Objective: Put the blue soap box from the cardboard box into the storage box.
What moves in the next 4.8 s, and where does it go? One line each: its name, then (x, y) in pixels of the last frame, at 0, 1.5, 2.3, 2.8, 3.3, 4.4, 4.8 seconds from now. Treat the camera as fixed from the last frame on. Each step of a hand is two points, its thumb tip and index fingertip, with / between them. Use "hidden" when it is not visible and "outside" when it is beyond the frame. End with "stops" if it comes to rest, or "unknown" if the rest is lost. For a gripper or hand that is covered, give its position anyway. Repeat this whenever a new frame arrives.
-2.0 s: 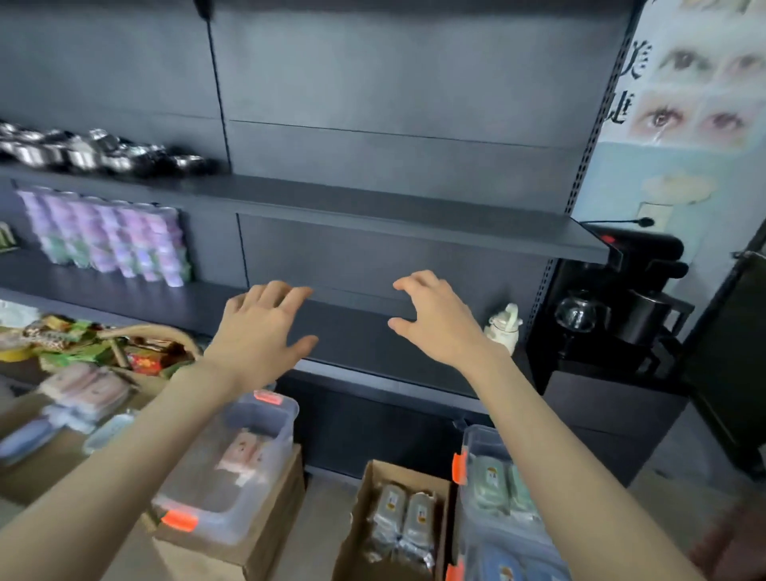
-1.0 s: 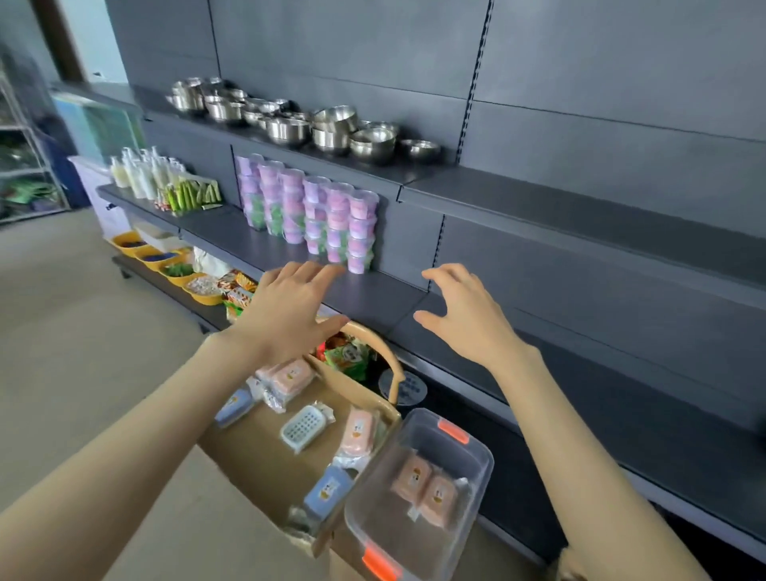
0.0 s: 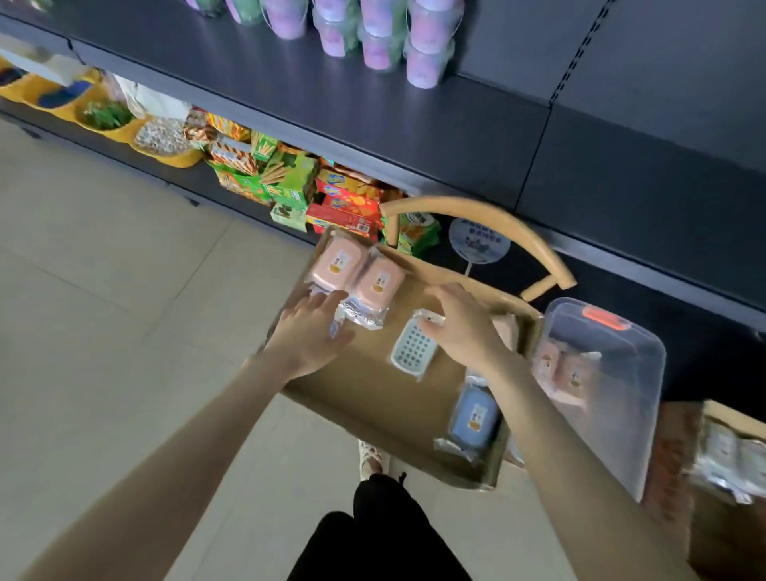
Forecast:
blue soap box: hidden (331, 345) (326, 326) (365, 359) (394, 380) outside hidden
blue soap box: (474, 416) (474, 416) (474, 416) (474, 416) (452, 415) outside hidden
green soap box with white slotted base: (415, 345) (412, 350) (396, 320) (401, 354) stops
left hand: (352, 326)/(343, 287) (346, 348)/(317, 327) (336, 319)/(317, 315) (376, 354)/(360, 343) (405, 377)/(389, 365) outside unknown
right hand: (419, 315)/(426, 286) (384, 357)/(403, 353) (372, 310)/(399, 310) (423, 359)/(445, 360) (440, 406)/(471, 427) outside unknown

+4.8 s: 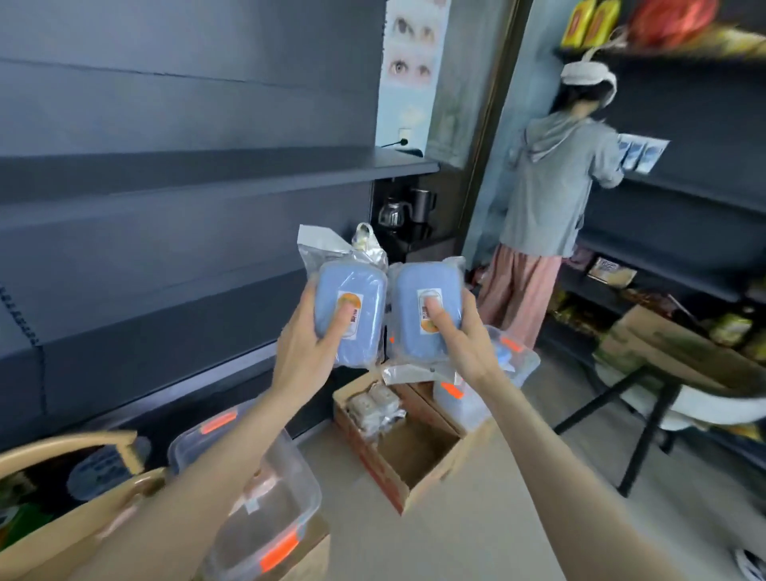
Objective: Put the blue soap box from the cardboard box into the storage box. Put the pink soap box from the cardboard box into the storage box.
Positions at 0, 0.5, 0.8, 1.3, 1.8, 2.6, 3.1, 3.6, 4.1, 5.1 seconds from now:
blue soap box: (349, 311) (446, 231) (487, 228) (491, 273) (469, 324) (463, 359) stops
blue soap box: (427, 309) (500, 223) (527, 227) (520, 260) (485, 312) (474, 345) (480, 344) stops
left hand: (350, 295)/(334, 264) (450, 219)/(426, 207) (493, 224)/(474, 212) (494, 271)/(479, 270) (469, 319)/(457, 327) (462, 355)/(450, 364) (465, 344)/(453, 348) (457, 271)/(440, 266) (467, 235)/(443, 209) outside
right hand: (431, 298)/(438, 284) (499, 215)/(507, 206) (523, 226)/(532, 216) (520, 257)/(522, 260) (484, 311)/(488, 314) (472, 343)/(471, 341) (480, 332)/(470, 327) (466, 257)/(451, 248) (471, 214)/(455, 184) (41, 348)/outside

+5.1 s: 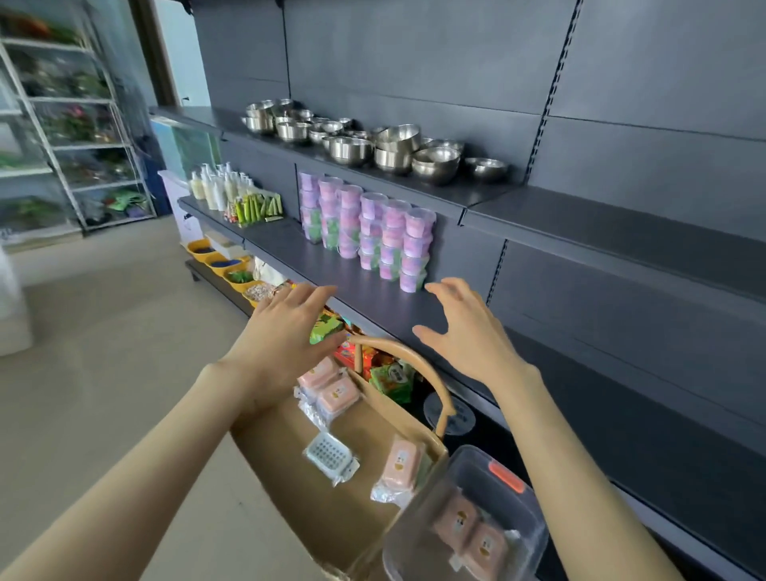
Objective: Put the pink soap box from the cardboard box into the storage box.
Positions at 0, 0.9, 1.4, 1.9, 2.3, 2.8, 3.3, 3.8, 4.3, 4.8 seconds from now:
pink soap box: (317, 374) (317, 374) (317, 374) (317, 373) (317, 377) (320, 357) (342, 343) (385, 422) (477, 460) (465, 503)
pink soap box: (337, 394) (337, 394) (337, 394) (340, 393) (338, 390) (347, 377) (363, 370) (422, 491) (529, 499) (511, 529)
left hand: (348, 328)/(338, 278) (297, 336)/(303, 320) (309, 356)/(310, 348) (319, 365)/(312, 362) (319, 371)/(311, 367) (319, 350)/(318, 348) (334, 332)/(346, 333) (374, 409)/(390, 396) (474, 444)/(473, 433) (464, 492)/(448, 487)
right hand: (415, 320)/(427, 279) (330, 341)/(342, 336) (329, 370)/(339, 377) (333, 387)/(345, 407) (336, 388)/(339, 402) (344, 374)/(350, 385) (367, 365)/(383, 379) (421, 486)/(456, 513) (531, 487)/(559, 521) (510, 524)/(527, 544)

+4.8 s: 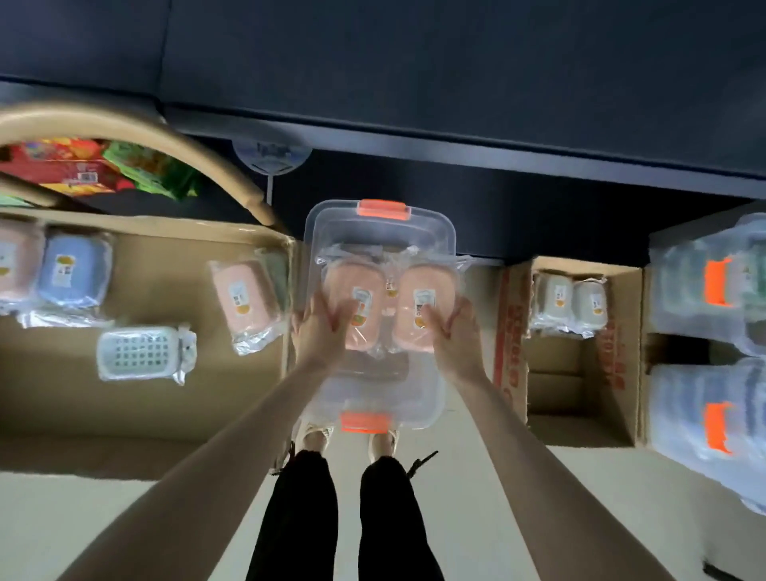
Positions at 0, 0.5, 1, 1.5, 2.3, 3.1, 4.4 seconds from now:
pink soap box: (354, 304) (355, 288) (353, 281) stops
pink soap box: (424, 307) (396, 284) (393, 276) stops
pink soap box: (244, 297) (244, 297) (244, 297) (244, 297) (244, 297) (225, 305) (140, 288)
pink soap box: (14, 260) (14, 260) (14, 260) (14, 260) (14, 260) (14, 260) (25, 277)
left hand: (347, 302)/(324, 300) (350, 287)/(331, 281) (345, 278)/(333, 280) (346, 291)/(337, 273) (89, 318)/(78, 291) (48, 299)/(23, 283) (27, 280)/outside
right hand: (422, 306)/(446, 304) (393, 282)/(417, 274) (391, 275)/(409, 269) (395, 293)/(405, 270) (176, 318)/(201, 289) (212, 298)/(248, 283) (137, 271)/(162, 260)

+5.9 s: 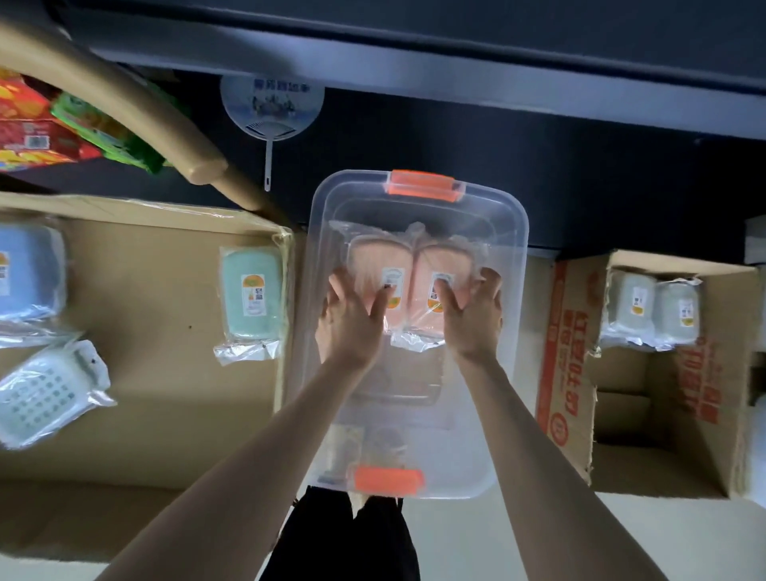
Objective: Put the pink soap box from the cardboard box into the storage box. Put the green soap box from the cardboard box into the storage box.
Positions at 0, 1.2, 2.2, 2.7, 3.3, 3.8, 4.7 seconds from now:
green soap box with white slotted base: (46, 393) (46, 393) (46, 393) (61, 382) (93, 377) (58, 401) outside
pink soap box: (440, 289) (437, 272) stops
green soap box: (251, 294) (251, 294) (251, 294) (251, 294) (217, 304) (153, 368) outside
left hand: (389, 284)/(347, 277) (348, 306)/(330, 267) (28, 403)/(5, 355) (105, 406)/(56, 340) (75, 351)/(104, 334) (6, 352)/(83, 367) unknown
right hand: (438, 278)/(475, 270) (428, 297)/(442, 258) (107, 359)/(150, 319) (183, 329)/(231, 286) (177, 326)/(254, 300) (101, 392)/(182, 362) outside

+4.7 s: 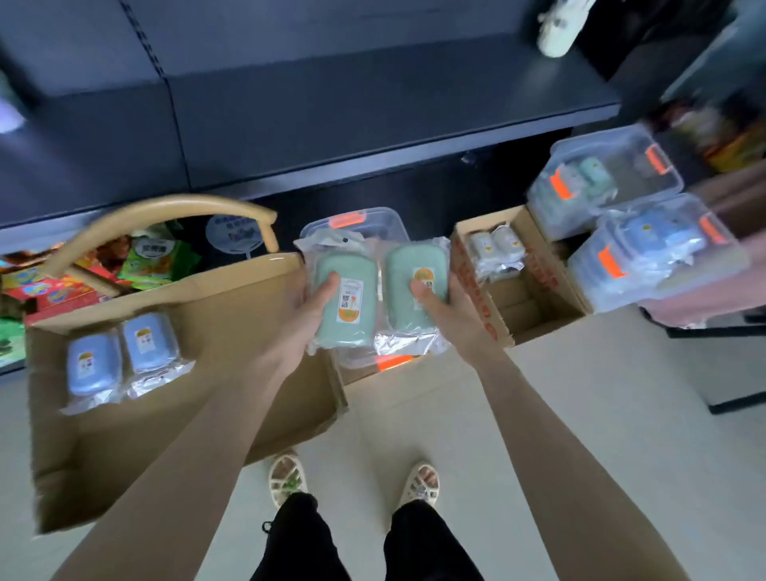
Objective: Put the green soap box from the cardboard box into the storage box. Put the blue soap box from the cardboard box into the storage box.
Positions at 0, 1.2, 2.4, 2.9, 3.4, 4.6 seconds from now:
green soap box with white slotted base: (346, 298) (719, 83) (604, 161) (586, 169) (605, 158) hidden
green soap box: (416, 287) (764, 104) (626, 157) (600, 166) (620, 153) hidden
left hand: (339, 272)/(331, 263) (732, 73)/(704, 64) (608, 153)/(583, 157) (584, 164)/(576, 166) (609, 157)/(587, 152) outside
right hand: (411, 284)/(417, 271) outside (627, 152)/(631, 151) (602, 159)/(604, 160) (628, 154)/(624, 146) outside

